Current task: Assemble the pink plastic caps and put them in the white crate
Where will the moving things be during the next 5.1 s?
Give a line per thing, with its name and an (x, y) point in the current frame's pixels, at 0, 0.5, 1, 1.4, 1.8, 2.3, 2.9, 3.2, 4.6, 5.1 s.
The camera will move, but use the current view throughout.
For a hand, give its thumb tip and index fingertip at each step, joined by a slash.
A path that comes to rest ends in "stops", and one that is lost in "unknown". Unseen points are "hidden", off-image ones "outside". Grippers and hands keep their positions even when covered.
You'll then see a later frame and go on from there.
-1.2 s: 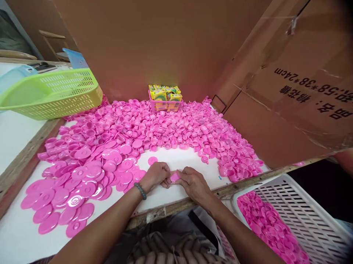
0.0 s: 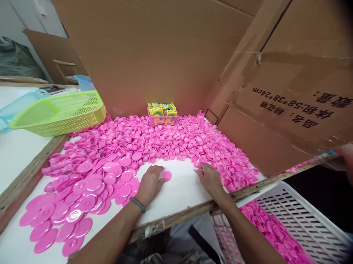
pink plastic cap disc: (167, 175) (168, 175) (168, 176) (167, 174) (167, 175) (168, 180) (168, 182) (169, 184) (201, 184) hidden
small pink cap piece: (197, 165) (177, 175) (169, 173) hidden hidden hidden hidden hidden hidden hidden
left hand: (167, 177)/(165, 170) (168, 179)/(168, 168) (168, 178)/(169, 169) (166, 178)/(168, 167) (167, 178)/(170, 170) (171, 176)/(164, 174) (170, 178)/(164, 176) (170, 182)/(164, 179) (159, 181)/(154, 178) (141, 186)/(140, 181)
right hand: (197, 169)/(199, 169) (178, 176)/(174, 172) (172, 173)/(167, 173) (175, 177)/(167, 180) (173, 176)/(169, 178) (168, 183)/(165, 175) (167, 184)/(168, 179) (168, 187)/(166, 180) (204, 187)/(204, 183) (223, 188)/(226, 180)

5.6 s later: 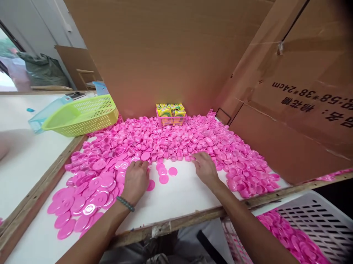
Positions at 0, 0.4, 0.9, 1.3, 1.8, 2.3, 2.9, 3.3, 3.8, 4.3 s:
pink plastic cap disc: (173, 172) (175, 172) (175, 176) (174, 176) (173, 176) (177, 179) stops
left hand: (148, 169)/(149, 166) (178, 175)/(175, 173) (173, 171)/(175, 171) (174, 179)/(175, 170) (174, 178)/(176, 172) (178, 175)/(172, 172) (181, 177)/(175, 176) (181, 180)/(174, 177) (181, 179)/(175, 176) (179, 177)/(174, 177)
right hand: (195, 161)/(192, 157) (188, 166)/(187, 164) (186, 169)/(185, 172) (181, 177)/(175, 179) (179, 178)/(175, 178) (177, 183)/(173, 173) (177, 183)/(175, 172) (177, 186)/(175, 177) (178, 184)/(177, 177) (182, 184)/(178, 175)

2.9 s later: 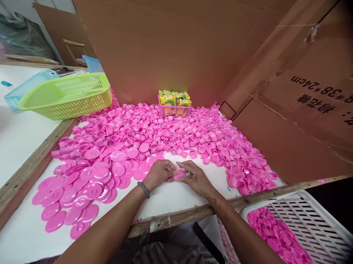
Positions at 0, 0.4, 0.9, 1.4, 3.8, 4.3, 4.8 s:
pink plastic cap disc: hidden hidden hidden hidden (163, 180) (163, 180) (170, 174)
right hand: (177, 178)/(176, 167) (177, 181)/(175, 171) (178, 179)/(177, 172) (182, 178)/(178, 169) (191, 157)/(188, 158) (189, 160)/(189, 165) (175, 177)/(172, 179)

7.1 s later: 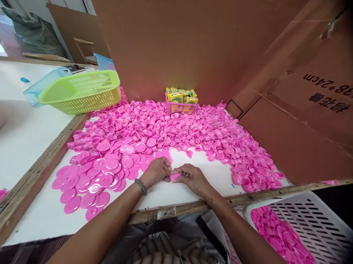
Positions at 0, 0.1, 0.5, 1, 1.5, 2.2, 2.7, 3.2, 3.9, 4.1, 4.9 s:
pink plastic cap disc: (175, 176) (176, 174) (176, 174) (176, 174) (178, 174) (225, 183) hidden hidden hidden hidden hidden
pink plastic cap disc: hidden hidden hidden hidden hidden (167, 159) (176, 164) (176, 165) (175, 165) (178, 165) (175, 168)
left hand: (179, 173)/(170, 167) (179, 173)/(170, 168) (178, 176)/(171, 170) (178, 175)/(170, 170) (180, 176)/(172, 169) (169, 162)/(166, 159) (178, 169)/(177, 160) (178, 168)/(177, 157) (175, 167)/(177, 157) (177, 167)/(177, 160) (178, 166)/(170, 162)
right hand: (174, 179)/(174, 172) (174, 178)/(174, 173) (175, 178)/(172, 170) (174, 179)/(174, 172) (173, 182)/(175, 170) (209, 184)/(212, 177) (213, 168)/(199, 162) (185, 162)/(180, 161) (181, 165)/(177, 167) (181, 162)/(179, 167) (175, 170)/(176, 168)

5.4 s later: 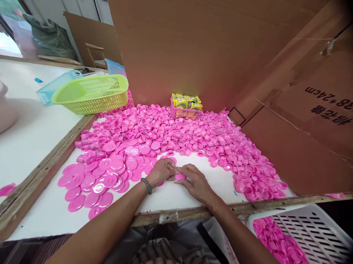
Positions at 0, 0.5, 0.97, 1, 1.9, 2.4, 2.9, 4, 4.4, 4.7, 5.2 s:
small pink cap piece: hidden hidden hidden hidden hidden hidden hidden hidden (197, 159) (195, 167) (192, 166)
left hand: (182, 173)/(175, 169) (182, 175)/(175, 171) (183, 176)/(176, 172) (183, 175)/(175, 172) (182, 172)/(175, 170) (182, 173)/(175, 173) (182, 170)/(175, 171) (182, 177)/(181, 171) (186, 175)/(186, 166) stops
right hand: (177, 180)/(177, 170) (176, 180)/(182, 176) (183, 178)/(181, 174) (183, 177)/(181, 175) (182, 176)/(179, 167) (178, 178)/(176, 169) (181, 175)/(179, 172) (242, 185)/(239, 174) (200, 158)/(195, 157) (201, 167)/(200, 172) (194, 168)/(192, 172)

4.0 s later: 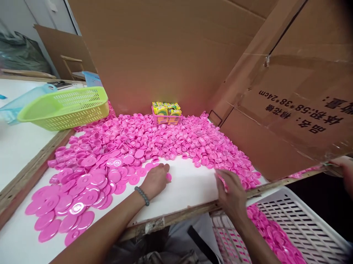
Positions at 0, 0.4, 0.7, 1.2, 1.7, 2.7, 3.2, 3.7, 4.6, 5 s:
small pink cap piece: hidden (181, 161) (180, 169) (176, 169) hidden hidden hidden hidden hidden hidden
left hand: (168, 180)/(166, 175) (171, 178)/(171, 170) (173, 177)/(172, 170) (174, 176)/(172, 168) (171, 177)/(172, 166) (173, 175)/(165, 172) (173, 176)/(168, 174) (174, 177)/(167, 175) (172, 183)/(168, 176) (171, 182)/(168, 177)
right hand: (220, 179)/(216, 170) (183, 160)/(179, 160) (185, 169)/(185, 174) (179, 171)/(177, 174) (176, 176)/(175, 181) (171, 180)/(170, 180) (171, 181)/(171, 174) (171, 182)/(170, 177) (169, 187)/(168, 179) (175, 182)/(171, 179)

